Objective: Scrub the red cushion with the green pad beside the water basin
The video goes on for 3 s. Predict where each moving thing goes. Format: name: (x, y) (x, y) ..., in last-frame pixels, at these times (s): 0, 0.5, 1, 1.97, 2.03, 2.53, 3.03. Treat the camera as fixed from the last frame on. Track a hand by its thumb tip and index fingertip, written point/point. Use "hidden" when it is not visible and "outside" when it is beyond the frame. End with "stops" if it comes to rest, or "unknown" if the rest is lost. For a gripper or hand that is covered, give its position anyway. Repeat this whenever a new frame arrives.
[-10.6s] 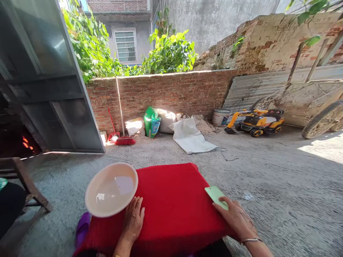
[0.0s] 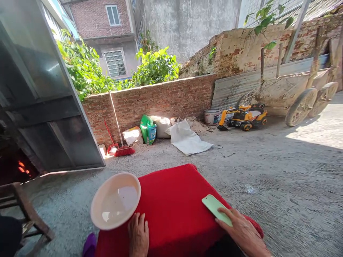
light green scrub brush: (218, 210) (202, 223) (203, 210) (207, 198) (207, 197) (175, 198) (197, 198)
right hand: (219, 217)/(216, 213) (205, 232)/(202, 224) (204, 218)/(202, 212) unknown

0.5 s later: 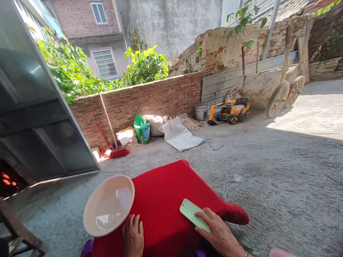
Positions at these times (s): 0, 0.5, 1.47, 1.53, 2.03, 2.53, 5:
light green scrub brush: (195, 216) (196, 203) (199, 191) (199, 190) (169, 195) (190, 192) hidden
left hand: (137, 221)/(139, 215) (137, 221)/(139, 214) (136, 220)/(137, 213) (136, 220)/(137, 213) (137, 219)/(137, 212) (136, 219)/(137, 212) (133, 227)/(140, 224)
right hand: (198, 224)/(195, 216) (196, 210)/(195, 205) unknown

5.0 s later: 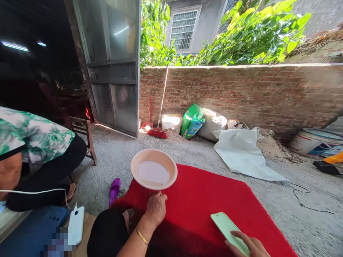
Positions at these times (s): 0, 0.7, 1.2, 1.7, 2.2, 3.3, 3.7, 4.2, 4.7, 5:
light green scrub brush: hidden hidden (205, 246) (200, 242) outside outside (171, 241) outside (205, 252) (170, 232)
left hand: (161, 200)/(166, 202) (160, 199)/(164, 203) (158, 199)/(161, 202) stops

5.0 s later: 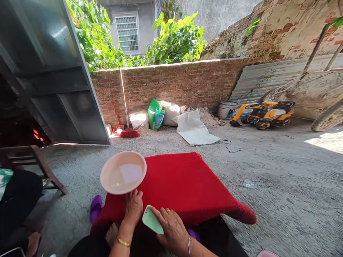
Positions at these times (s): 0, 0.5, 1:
light green scrub brush: (153, 221) (227, 212) hidden
right hand: (165, 233)/(151, 207) (224, 219)/(224, 200) unknown

